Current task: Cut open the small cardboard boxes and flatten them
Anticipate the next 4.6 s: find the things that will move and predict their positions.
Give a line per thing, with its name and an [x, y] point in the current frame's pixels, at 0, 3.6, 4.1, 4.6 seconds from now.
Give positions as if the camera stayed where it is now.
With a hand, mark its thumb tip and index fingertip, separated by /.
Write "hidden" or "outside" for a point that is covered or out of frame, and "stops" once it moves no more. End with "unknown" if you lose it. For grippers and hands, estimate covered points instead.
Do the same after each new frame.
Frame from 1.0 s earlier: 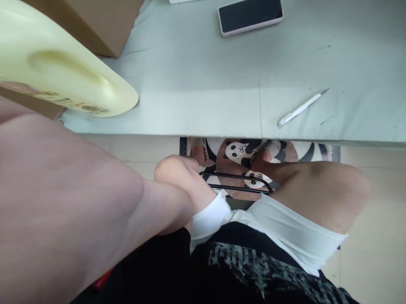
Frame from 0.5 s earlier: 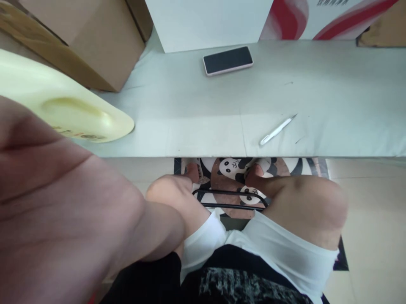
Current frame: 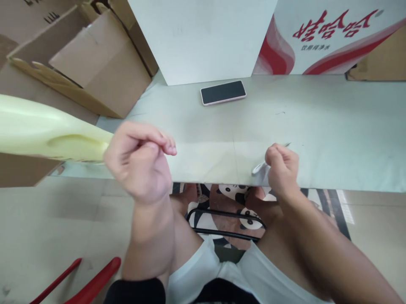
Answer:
small brown cardboard box: [92, 68] [92, 68] [119, 60] [243, 133]
left hand: [162, 141]/[164, 146] [118, 73]/[92, 42] [95, 61]/[76, 39] [216, 136]/[192, 115]
right hand: [267, 147]/[272, 165] [215, 232]/[218, 222] [214, 231]/[216, 220] [224, 225]/[227, 217]

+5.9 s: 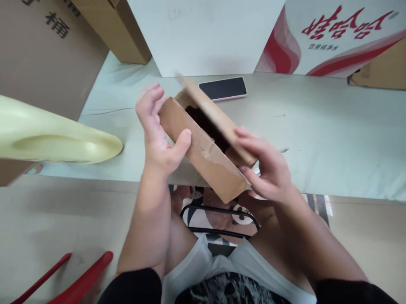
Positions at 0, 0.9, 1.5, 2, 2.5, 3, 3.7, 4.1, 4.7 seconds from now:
small brown cardboard box: [208, 139] [209, 100] [210, 68] [267, 148] [271, 156] stops
white utility knife: [283, 151] [260, 163] [260, 155] [266, 191] outside [370, 163] [361, 188] [353, 185] [360, 185]
right hand: [238, 168]/[239, 141] [267, 159]/[258, 162] [264, 155]/[244, 128] [290, 181]/[265, 172] [351, 139]/[327, 122] [304, 134]/[299, 134] [285, 152]/[293, 149] [285, 148]/[287, 147] [285, 155]/[291, 153]

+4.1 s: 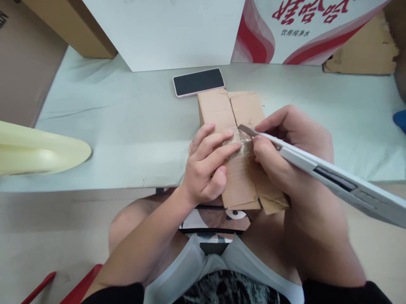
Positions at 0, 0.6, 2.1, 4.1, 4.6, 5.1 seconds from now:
small brown cardboard box: [238, 152] [240, 152] [238, 151] [250, 157] [206, 114] [193, 113]
white utility knife: [324, 173] [330, 173] [323, 170] hidden [355, 145] [278, 144]
left hand: [223, 168]/[248, 146] [223, 169]/[245, 148] [223, 169]/[242, 149] [222, 174]/[250, 153] [187, 145]/[193, 122] [135, 125]/[160, 122]
right hand: [255, 140]/[256, 138] [255, 147]/[260, 145] [261, 152]/[259, 155] unknown

